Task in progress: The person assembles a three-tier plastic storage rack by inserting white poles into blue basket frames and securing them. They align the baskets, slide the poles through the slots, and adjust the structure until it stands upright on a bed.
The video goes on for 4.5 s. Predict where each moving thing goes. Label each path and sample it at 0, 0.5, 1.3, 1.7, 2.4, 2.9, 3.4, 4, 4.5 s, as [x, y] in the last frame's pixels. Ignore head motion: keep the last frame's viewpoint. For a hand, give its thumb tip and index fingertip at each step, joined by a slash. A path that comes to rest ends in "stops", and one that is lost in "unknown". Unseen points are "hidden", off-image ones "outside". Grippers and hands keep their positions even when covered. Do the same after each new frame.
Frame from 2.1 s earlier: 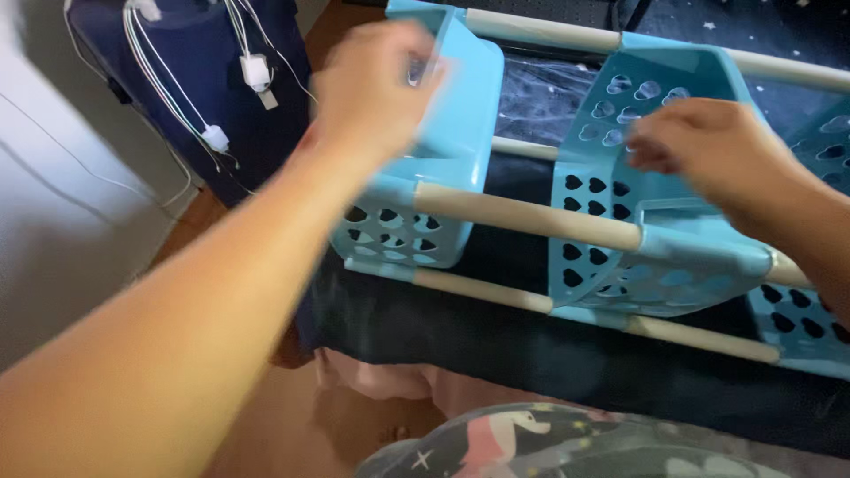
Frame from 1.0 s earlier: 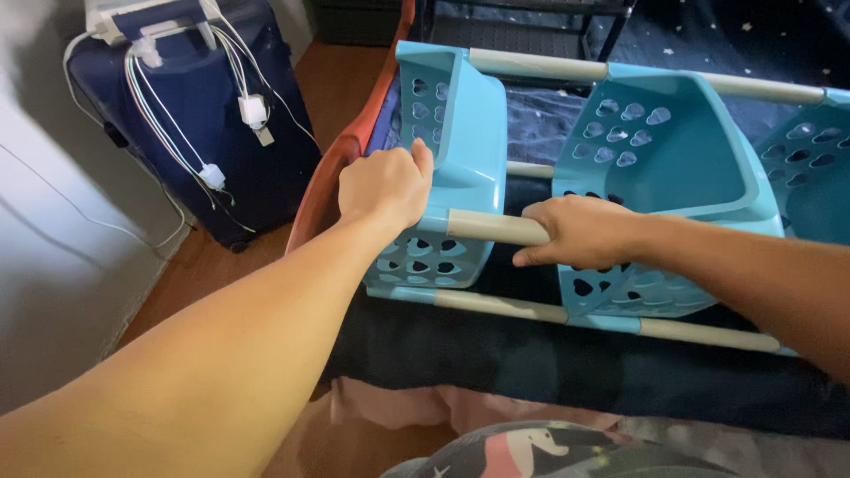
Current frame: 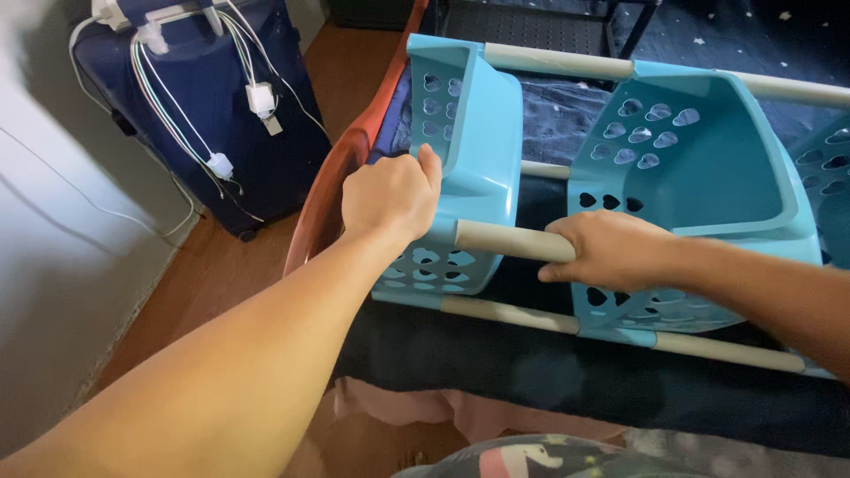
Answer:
blue three-tier basket rack: [684, 199] [679, 195] [684, 195] [690, 193] [688, 197] [735, 125] [722, 175] [729, 201] [746, 241]
white plastic pole: [545, 170] [545, 170] [545, 170] [545, 170] [545, 170] [576, 50] [583, 38] [592, 21] [598, 47]
left hand: [427, 151]/[413, 202] [430, 144]/[414, 195] [422, 149]/[410, 201] [422, 145]/[409, 195] [435, 149]/[417, 146] [462, 17]/[449, 48] [462, 179]/[466, 158] [478, 253]/[465, 230] [457, 205]/[461, 190]
right hand: [543, 280]/[560, 271] [522, 266]/[546, 229] [524, 280]/[538, 269] [556, 260]/[567, 215] [737, 166]/[757, 164] [788, 126]/outside [729, 256]/outside [713, 304]/outside [774, 273]/[807, 259]

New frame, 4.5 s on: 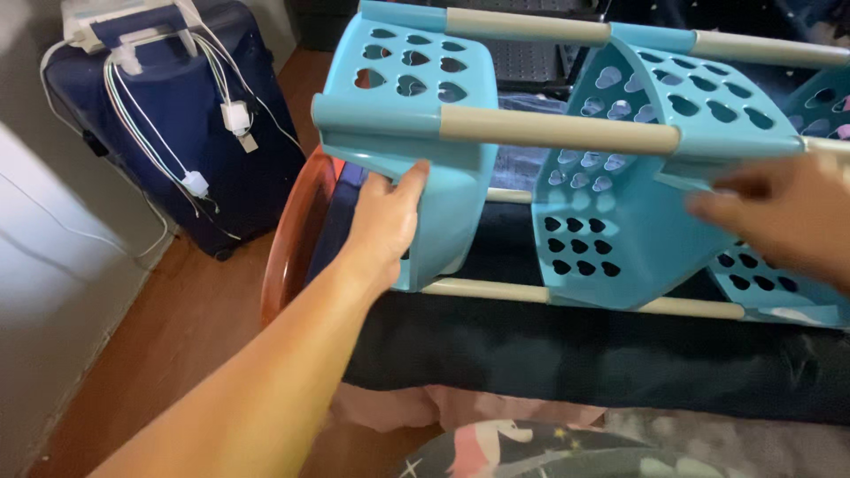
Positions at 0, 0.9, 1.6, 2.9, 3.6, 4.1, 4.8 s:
blue three-tier basket rack: [657, 173] [647, 163] [644, 168] [638, 178] [677, 162] [666, 169] [672, 175]
left hand: [422, 163]/[427, 157] [425, 143]/[431, 102] [421, 149]/[426, 113] [425, 158]/[426, 122] [533, 161]/[543, 121] [529, 165]/[559, 98] [548, 155]/[548, 139]
right hand: [698, 217]/[726, 206] [528, 165]/[562, 134] [529, 163]/[567, 145] [531, 194]/[560, 177] [547, 181]/[570, 139] [550, 178]/[580, 177] [557, 183]/[571, 160]

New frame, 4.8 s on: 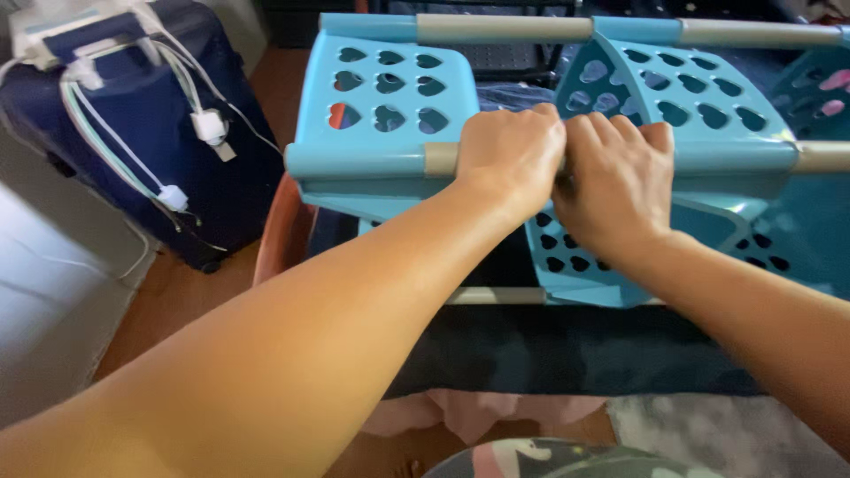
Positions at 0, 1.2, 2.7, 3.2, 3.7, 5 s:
blue three-tier basket rack: [671, 166] [664, 160] [663, 163] [644, 160] [649, 158] [639, 158]
left hand: [541, 150]/[540, 132] [543, 150]/[542, 127] [542, 163]/[539, 140] [357, 82]/[349, 106] [367, 91]/[345, 110] [375, 87]/[344, 102]
right hand: [552, 180]/[565, 156] [554, 198]/[564, 135] [550, 181]/[571, 155] [528, 162]/[563, 148] [544, 165]/[564, 153] [523, 172]/[548, 147]

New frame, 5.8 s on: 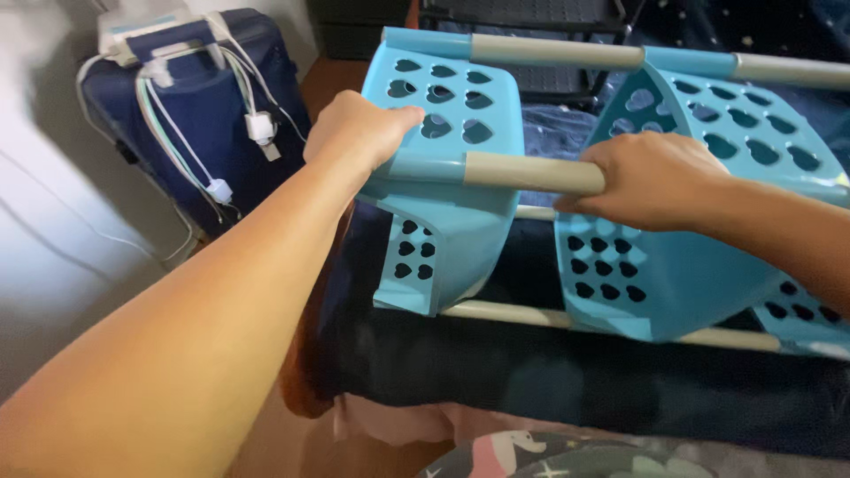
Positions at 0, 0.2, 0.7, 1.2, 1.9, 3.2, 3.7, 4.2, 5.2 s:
blue three-tier basket rack: [684, 206] [681, 209] [686, 200] [717, 131] [661, 173] [601, 223] [624, 225] [651, 213] [648, 206]
white plastic pole: [556, 54] [556, 54] [556, 54] outside [522, 66] [517, 215] [520, 222] [526, 239] [521, 256]
left hand: [417, 119]/[377, 126] [410, 108]/[389, 125] [392, 90]/[389, 121] [349, 13]/[358, 68] [352, 53]/[287, 28] [383, 231]/[394, 192] [410, 248]/[401, 202] [418, 265]/[401, 224] [502, 268]/[505, 233]
right hand: [565, 213]/[593, 200] [632, 149]/[636, 124] [755, 174]/[771, 183] [782, 107]/[796, 102] [702, 192]/[758, 145] [482, 233]/[513, 210] [504, 253]/[504, 206] [499, 255]/[527, 243] [538, 293]/[532, 239]

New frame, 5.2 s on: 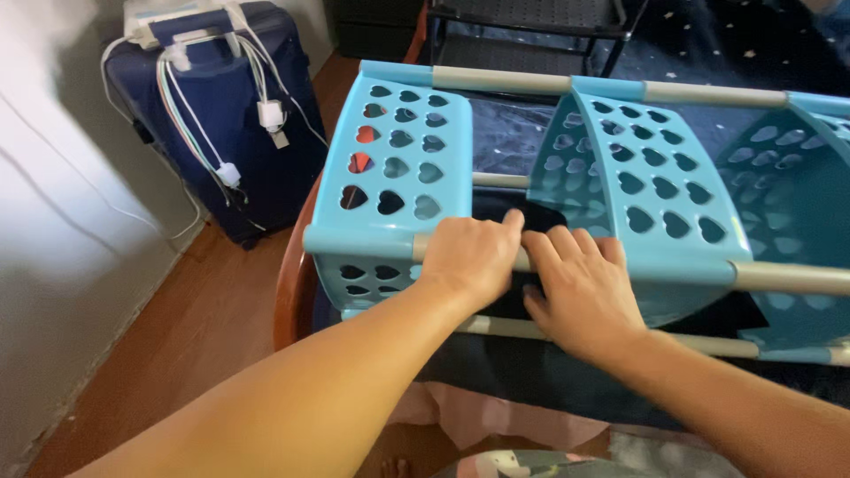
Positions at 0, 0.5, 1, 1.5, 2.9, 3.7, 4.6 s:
blue three-tier basket rack: [637, 219] [615, 205] [577, 203] [587, 206] [616, 215] [620, 223] [651, 230]
white plastic pole: [518, 256] [518, 259] [522, 260] [530, 257] [539, 253] [535, 250] [549, 270]
left hand: [501, 266]/[506, 234] [373, 181]/[343, 153] [351, 189]/[331, 193] [351, 186]/[338, 190] [351, 184]/[337, 191] [349, 186]/[332, 187] [564, 297]/[556, 265]
right hand: [531, 292]/[529, 242] [515, 278]/[538, 267] [519, 297]/[534, 290] [555, 285]/[570, 263] [524, 279]/[556, 266] [486, 274]/[520, 256] [623, 288]/[621, 267]

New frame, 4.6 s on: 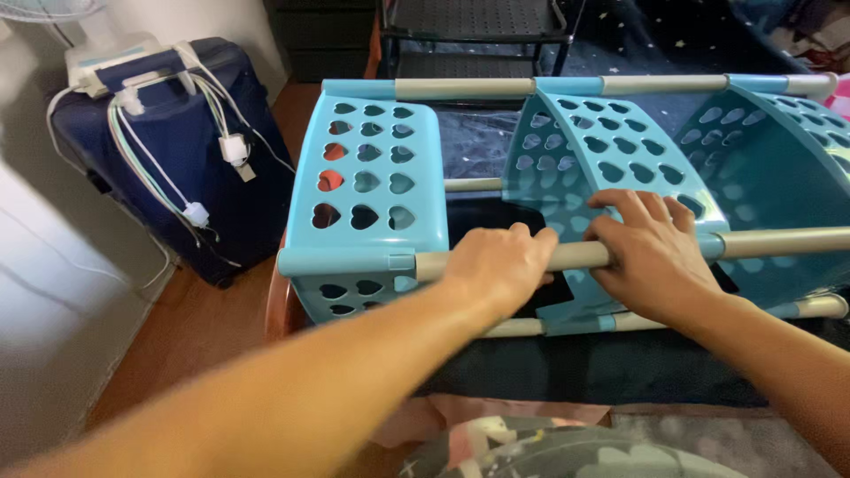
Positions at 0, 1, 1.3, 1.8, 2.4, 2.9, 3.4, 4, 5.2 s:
blue three-tier basket rack: [618, 206] [645, 206] [645, 207] [623, 211] stops
white plastic pole: [531, 260] [470, 235] [526, 172] [520, 169] [510, 253] [512, 275] [544, 281] [549, 277] [542, 246]
left hand: [549, 283]/[538, 254] [503, 251]/[503, 260] [510, 216]/[545, 200] [505, 216]/[544, 191] [516, 235]/[555, 262] [527, 238]/[570, 277] [558, 236]/[611, 277] [558, 247]/[608, 292] [546, 281]/[512, 213]
right hand: [601, 267]/[597, 247] [594, 287]/[584, 243] [594, 283]/[574, 233] [589, 273]/[575, 233] [649, 115]/[619, 124] [613, 139]/[599, 122] [634, 104]/[620, 96] [637, 59]/[597, 76] [658, 75]/[533, 171]

